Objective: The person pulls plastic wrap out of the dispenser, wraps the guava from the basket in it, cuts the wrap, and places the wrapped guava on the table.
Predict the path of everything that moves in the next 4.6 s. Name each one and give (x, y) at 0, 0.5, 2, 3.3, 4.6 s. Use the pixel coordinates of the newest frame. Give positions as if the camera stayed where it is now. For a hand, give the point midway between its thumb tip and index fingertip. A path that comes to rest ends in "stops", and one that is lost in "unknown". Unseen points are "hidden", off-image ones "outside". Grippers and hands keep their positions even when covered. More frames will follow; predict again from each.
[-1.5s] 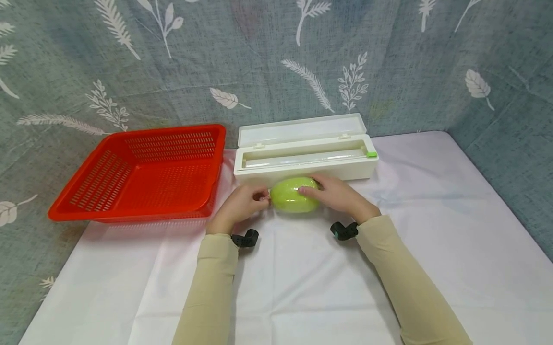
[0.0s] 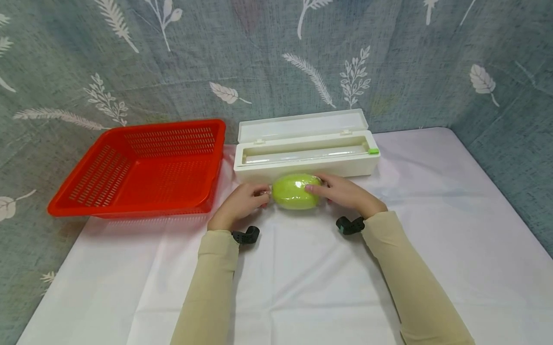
green guava in plastic wrap: (297, 192) (298, 191) (298, 189) (294, 194) (284, 191)
left hand: (259, 199) (261, 198) (263, 191) (279, 183) (275, 188)

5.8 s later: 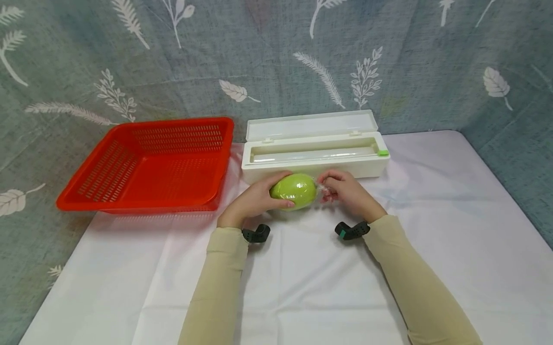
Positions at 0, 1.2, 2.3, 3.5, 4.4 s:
green guava in plastic wrap: (294, 191) (291, 191) (294, 191) (293, 199) (292, 203)
left hand: (284, 189) (282, 188) (283, 191) (294, 186) (301, 194)

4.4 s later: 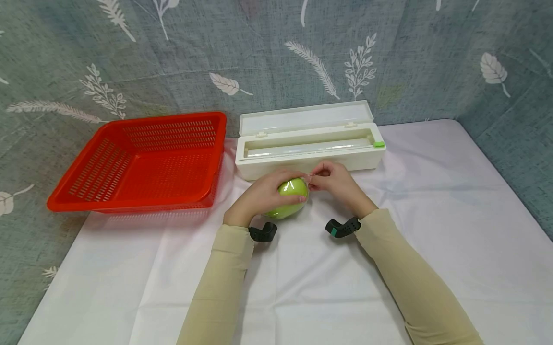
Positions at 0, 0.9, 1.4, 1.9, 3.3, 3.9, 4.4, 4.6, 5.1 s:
left hand: (295, 189) (288, 184) (291, 186) (295, 190) (256, 188) (256, 186) (251, 196) stops
right hand: (298, 177) (295, 178) (293, 181) (299, 180) (306, 182) (301, 183) (310, 200) stops

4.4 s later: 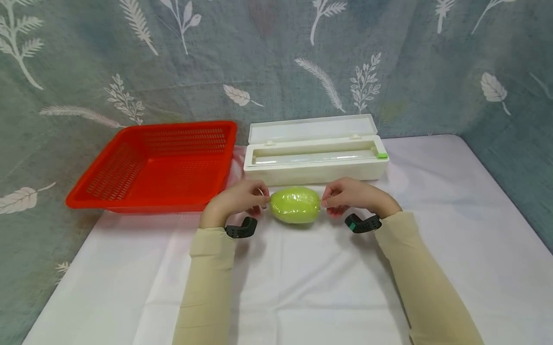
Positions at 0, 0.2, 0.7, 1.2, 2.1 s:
green guava in plastic wrap: (296, 205) (293, 203) (296, 199) (299, 197) (301, 195)

